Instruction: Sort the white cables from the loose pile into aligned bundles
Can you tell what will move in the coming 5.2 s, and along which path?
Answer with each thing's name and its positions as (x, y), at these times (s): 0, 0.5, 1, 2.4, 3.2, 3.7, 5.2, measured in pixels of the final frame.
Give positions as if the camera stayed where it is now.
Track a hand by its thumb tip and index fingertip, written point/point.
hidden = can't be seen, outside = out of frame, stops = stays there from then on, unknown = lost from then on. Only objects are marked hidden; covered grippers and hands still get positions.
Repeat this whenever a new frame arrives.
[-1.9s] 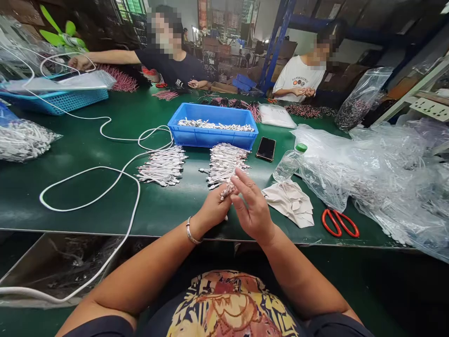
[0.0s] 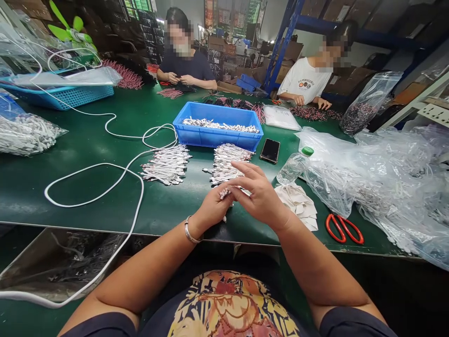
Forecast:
bundle of short white cables: (224, 197) (223, 194) (229, 195) (247, 212) (221, 237) (223, 236) (217, 250)
left hand: (238, 191)/(242, 191) (238, 192)/(239, 191) (242, 197)/(247, 197) (184, 190)/(201, 182) (237, 222)/(241, 231) (223, 220)/(227, 204) unknown
right hand: (235, 189)/(228, 186) (231, 210)/(226, 191) (221, 216)/(217, 202) (223, 209)/(214, 204) (213, 257)/(203, 263) (213, 257)/(209, 261) (210, 271)/(212, 279)

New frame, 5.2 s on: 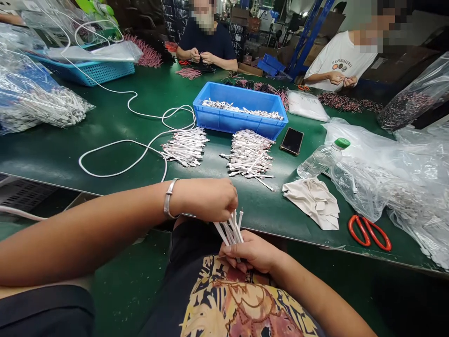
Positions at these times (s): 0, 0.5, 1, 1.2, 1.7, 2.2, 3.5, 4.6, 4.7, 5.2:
bundle of short white cables: (232, 232) (236, 224) (241, 225) (240, 223) (239, 227) (237, 230) (235, 231) (230, 224) (227, 219) (221, 217)
right hand: (225, 250)/(226, 257) (227, 242)/(222, 246) (229, 242)/(225, 245) (230, 240)/(225, 244) (228, 241)/(224, 246) (227, 244)/(223, 249) (220, 253)/(229, 261) (242, 205)/(242, 214) (243, 203)/(242, 212) (246, 202)/(242, 208)

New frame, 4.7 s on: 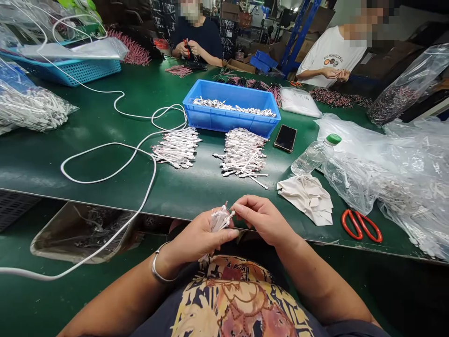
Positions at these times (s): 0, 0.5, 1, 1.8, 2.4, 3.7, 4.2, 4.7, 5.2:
bundle of short white cables: (220, 223) (213, 221) (212, 223) (215, 219) (213, 220) (214, 221) (216, 219) (204, 212) (210, 216)
left hand: (237, 232)/(232, 230) (230, 211)/(232, 212) (230, 214)/(233, 214) (231, 216)/(236, 213) (230, 209)/(233, 211) (233, 214)/(236, 219) (234, 214)/(235, 220) (220, 201)/(224, 202) (226, 206)/(229, 207)
right hand: (236, 206)/(235, 215) (238, 205)/(236, 210) (237, 206)/(237, 212) (242, 213)/(235, 213) (254, 200)/(251, 191) (249, 210)/(244, 209) (243, 215)/(237, 216) (243, 215)/(239, 204) (238, 218)/(232, 219)

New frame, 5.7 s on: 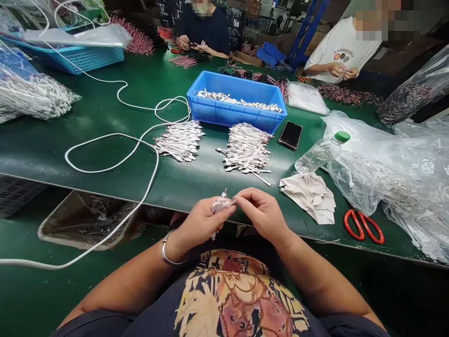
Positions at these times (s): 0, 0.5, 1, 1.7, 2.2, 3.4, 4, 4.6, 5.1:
bundle of short white cables: (220, 208) (223, 199) (239, 200) (231, 199) (237, 216) (234, 231) stops
left hand: (235, 208)/(225, 221) (238, 196)/(240, 206) (253, 198)/(260, 194) (252, 199)/(264, 194) (249, 240)/(264, 204) (233, 230)/(233, 235) (231, 225)/(230, 235) (236, 230)/(235, 230) (237, 231)/(235, 233)
right hand: (239, 200)/(235, 204) (240, 211)/(237, 204) (232, 201)/(221, 191) (224, 210)/(218, 217) (215, 213)/(211, 199) (225, 246)/(220, 249) (229, 239)/(223, 235) (230, 242)/(223, 238) (227, 245)/(222, 238)

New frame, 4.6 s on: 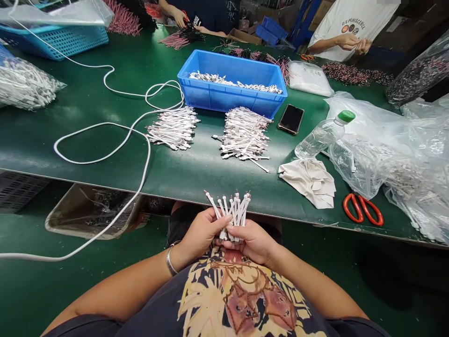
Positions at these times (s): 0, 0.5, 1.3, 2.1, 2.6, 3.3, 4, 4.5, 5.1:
left hand: (232, 216)/(232, 217) (233, 218)/(232, 220) (233, 208)/(230, 214) (228, 211)/(233, 218) (225, 206)/(233, 212) (234, 219)/(235, 216) (230, 213)/(234, 214) (232, 216)/(234, 225) (238, 218)/(237, 221)
right hand: (226, 228)/(220, 225) (223, 231)/(219, 225) (224, 238)/(220, 235) (228, 227)/(223, 227) (226, 225)/(220, 223) (220, 233)/(217, 233) (223, 231)/(215, 231) (223, 232)/(214, 232) (220, 241)/(216, 243)

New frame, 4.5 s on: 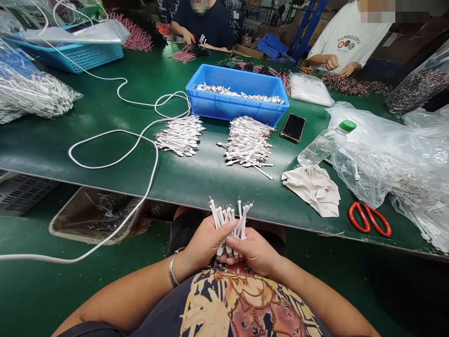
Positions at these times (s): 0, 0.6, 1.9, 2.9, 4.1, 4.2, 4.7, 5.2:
bundle of short white cables: (229, 225) (232, 223) (231, 232) (231, 184) (224, 179) (223, 178) (233, 144) (227, 152)
left hand: (237, 222)/(238, 232) (243, 224)/(242, 227) (243, 227)/(246, 222) (238, 169)/(240, 162) (228, 166)/(229, 159) (230, 163)/(231, 156) (241, 132)/(242, 127) (234, 138)/(236, 134)
right hand: (227, 238)/(218, 238) (225, 247)/(220, 249) (226, 247)/(224, 256) (247, 189)/(242, 193) (273, 185)/(268, 162) (252, 170)/(246, 163) (243, 152)/(245, 160) (239, 161)/(242, 169)

